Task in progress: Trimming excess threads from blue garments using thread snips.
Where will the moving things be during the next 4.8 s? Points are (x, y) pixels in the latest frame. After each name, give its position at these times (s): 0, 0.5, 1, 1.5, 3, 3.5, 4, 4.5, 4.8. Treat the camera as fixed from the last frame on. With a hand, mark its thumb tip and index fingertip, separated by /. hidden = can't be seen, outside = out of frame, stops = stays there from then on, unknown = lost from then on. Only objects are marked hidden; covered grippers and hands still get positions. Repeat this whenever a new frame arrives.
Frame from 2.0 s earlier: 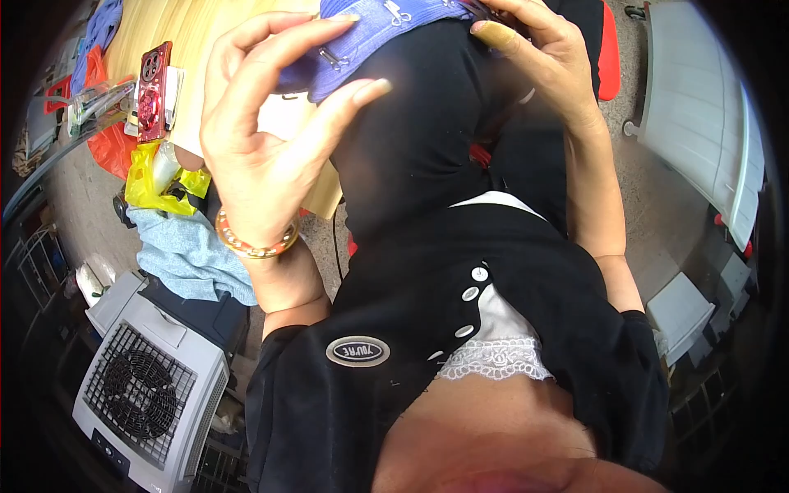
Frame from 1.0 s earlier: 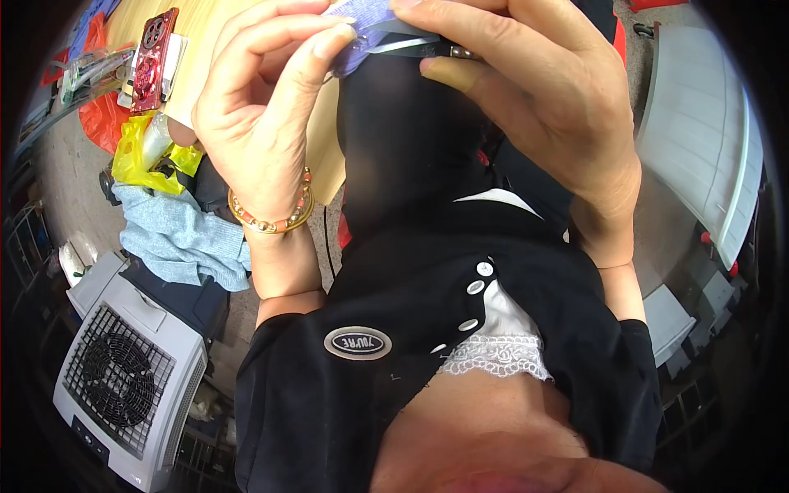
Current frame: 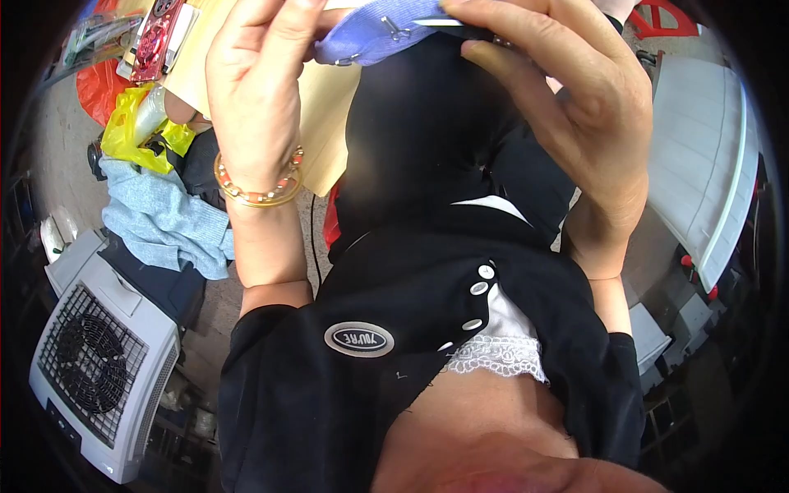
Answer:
blue ribbed knit garment: (382, 27) (383, 27) (376, 24) (395, 15) (478, 34) (466, 46) (469, 37) (466, 34) (461, 38)
black thread snips: (483, 33) (501, 31) (503, 31) (532, 29) (620, 99) (591, 108) (596, 107) (595, 105) (575, 101)
left hand: outside (308, 47)/(322, 18) (273, 54)/(287, 11) (286, 53)/(289, 2) (310, 81)/(297, 74) (319, 87)/(350, 87) (341, 85)/(329, 63) (357, 96)/(323, 79) (364, 97)/(328, 73)
right hand: (488, 61)/(473, 5) (480, 49)/outside (485, 48)/outside (492, 52)/outside (603, 88)/(604, 60) (579, 104)/(568, 73) (581, 100)/(577, 74) (564, 100)/(570, 66) (531, 126)/(553, 49)

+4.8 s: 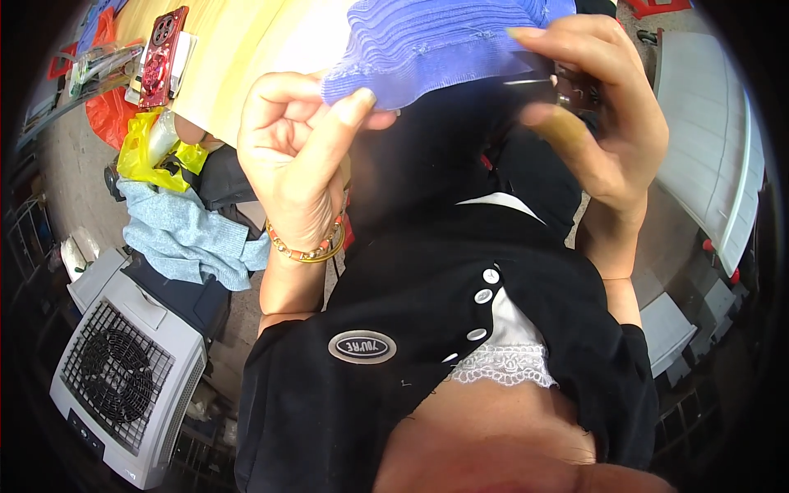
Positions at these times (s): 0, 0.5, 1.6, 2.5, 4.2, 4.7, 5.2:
blue ribbed knit garment: (438, 37) (381, 43) (387, 53) (415, 47) (424, 35) (447, 35) (429, 33)
black thread snips: (561, 86) (441, 74) (495, 57) (573, 35) (511, 48) (549, 49) (509, 51)
left hand: (350, 107)/(313, 88) (367, 114)/(319, 98) (282, 120)/(300, 71) (265, 117)/(283, 70) (383, 49)/(390, 26) (400, 50)/(415, 32) (395, 47)/(397, 31)
right hand: (520, 118)/(529, 34) (445, 105)/(414, 30) (486, 92)/(478, 14) (519, 53)/outside (498, 84)/(484, 12) (512, 79)/(507, 1) (503, 78)/(484, 13)

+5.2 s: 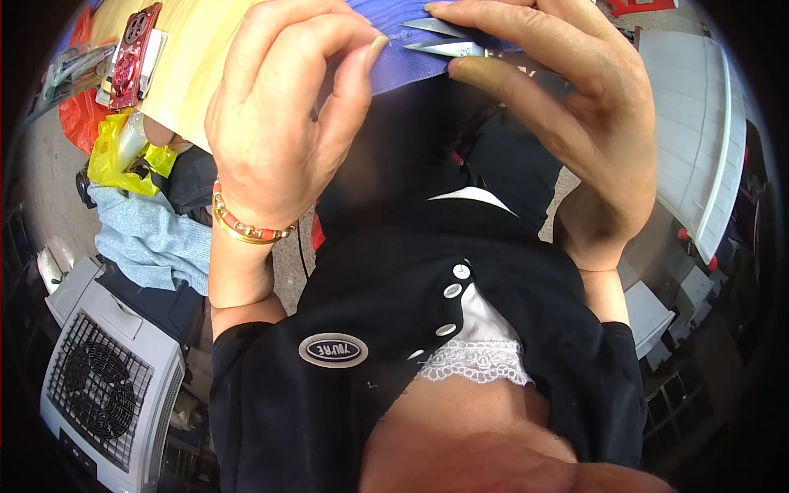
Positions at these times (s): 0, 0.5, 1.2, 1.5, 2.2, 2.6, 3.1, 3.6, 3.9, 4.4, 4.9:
blue ribbed knit garment: (401, 27) (390, 20) (415, 25) (434, 24) (404, 25) (412, 35) (412, 38) (390, 41) (367, 42) (346, 46) (346, 43)
black thread snips: (483, 46) (456, 47) (521, 23) (553, 32) (595, 50) (531, 84) (552, 72) (505, 72) (434, 74) (411, 71) (396, 64)
left hand: (364, 42)/(368, 26) (354, 41)/(355, 23) (342, 39)/(332, 12) (375, 89)/(376, 36) (256, 108)/(276, 73) (311, 95)/(304, 57) (353, 76)/(350, 51) (321, 72)/(303, 59) (349, 89)/(311, 78) (345, 92)/(320, 85) (349, 92)/(321, 84)
right hand: (476, 72)/(459, 7) (469, 66)/(453, 4) (509, 37)/outside (550, 22)/outside (542, 72)/(530, 25) (516, 102)/(498, 52) (506, 91)/(517, 25) (480, 107)/(477, 27) (451, 96)/(432, 29) (430, 91)/(402, 35) (428, 78)/(401, 40)

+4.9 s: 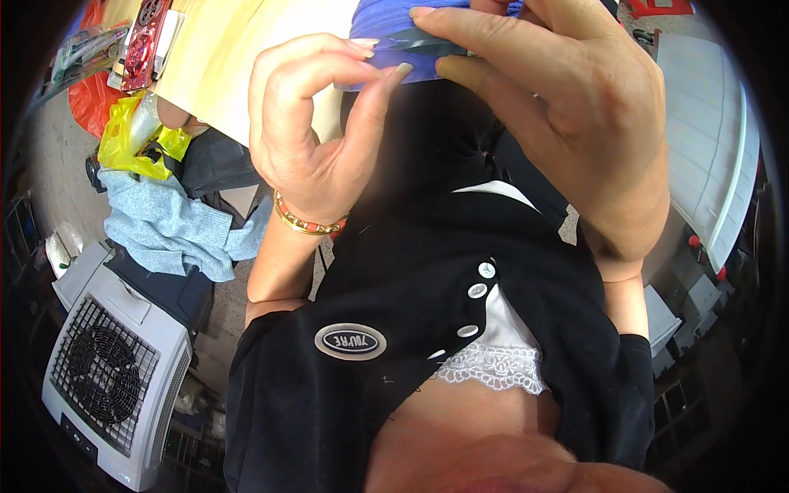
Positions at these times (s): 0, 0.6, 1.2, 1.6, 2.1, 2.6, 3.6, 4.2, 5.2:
blue ribbed knit garment: (388, 20) (457, 21) outside outside outside outside (452, 4) (454, 3) (448, 20)
black thread snips: (444, 46) (657, 57) (592, 62) (566, 64) (536, 61) (548, 56) (541, 59) (542, 57) (556, 76)
left hand: (384, 74)/(358, 61) (401, 69)/(369, 33) (464, 66)/(464, 10) (442, 42)/(458, 15) (433, 52)/(441, 25) (432, 59)/(438, 32) (432, 64)/(438, 38) (429, 62)/(438, 38) (367, 56)/(346, 21)
right hand: (475, 64)/(453, 20) (585, 25)/outside (569, 82)/(576, 21) (555, 88)/(562, 23) (534, 91)/(534, 21) (537, 81)/(544, 20) (537, 85)/(540, 24) (537, 84)/(540, 27) (537, 103)/(538, 33)

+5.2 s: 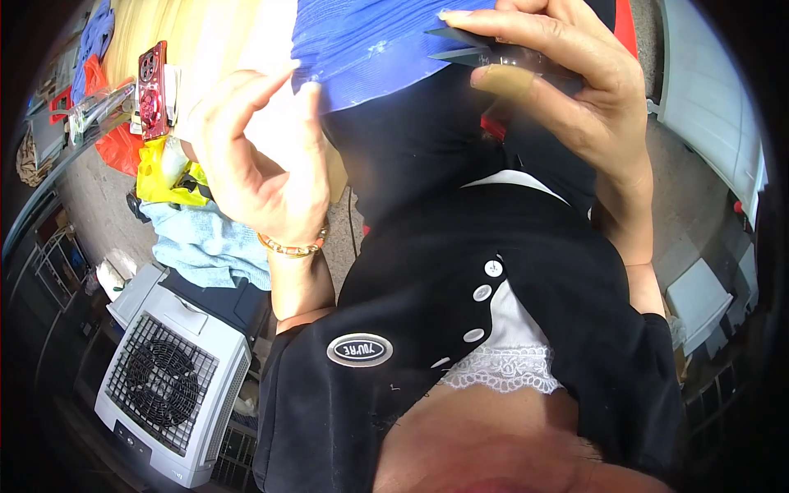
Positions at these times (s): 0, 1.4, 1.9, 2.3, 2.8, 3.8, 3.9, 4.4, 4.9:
blue ribbed knit garment: (364, 37) (353, 36) (394, 12) (404, 0) outside (393, 14) (403, 18) (386, 27) (364, 34)
black thread snips: (496, 52) (434, 53) (569, 18) outside outside (596, 34) (595, 34) (554, 23) (439, 53)
left hand: (318, 89)/(278, 72) (374, 88)/(364, 74) (365, 77)/(353, 64) (390, 47)/outside (330, 36)/(323, 27) (252, 83)/(240, 70) (273, 74)/(250, 57) (332, 99)/(299, 84) (353, 98)/(326, 84)
right hand: (484, 88)/(459, 13) (455, 81)/(427, 26) (528, 32)/outside outside outside (581, 26)/(576, 30) (585, 26)/(573, 31) (543, 49)/outside (452, 90)/(397, 31)

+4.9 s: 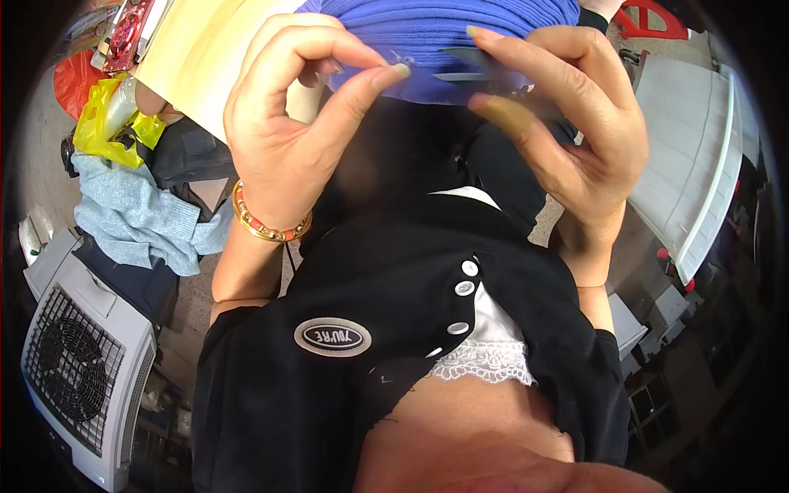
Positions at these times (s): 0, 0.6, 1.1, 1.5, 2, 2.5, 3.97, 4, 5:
blue ribbed knit garment: (432, 25) (401, 28) (399, 30) (396, 29) (393, 30) (389, 31) (455, 28) (455, 31) (426, 29)
black thread snips: (499, 74) (460, 65) (463, 65) (462, 60) (458, 56) (455, 54) (556, 93) (557, 96) (531, 96)
right hand: (486, 107)/(483, 40) (471, 87)/(452, 24) (486, 88)/(467, 34) (487, 79)/(467, 33) (490, 69)/(464, 25) (484, 62)/(461, 20) (535, 113)/(553, 54) (535, 116)/(552, 56) (513, 122)/(530, 58)

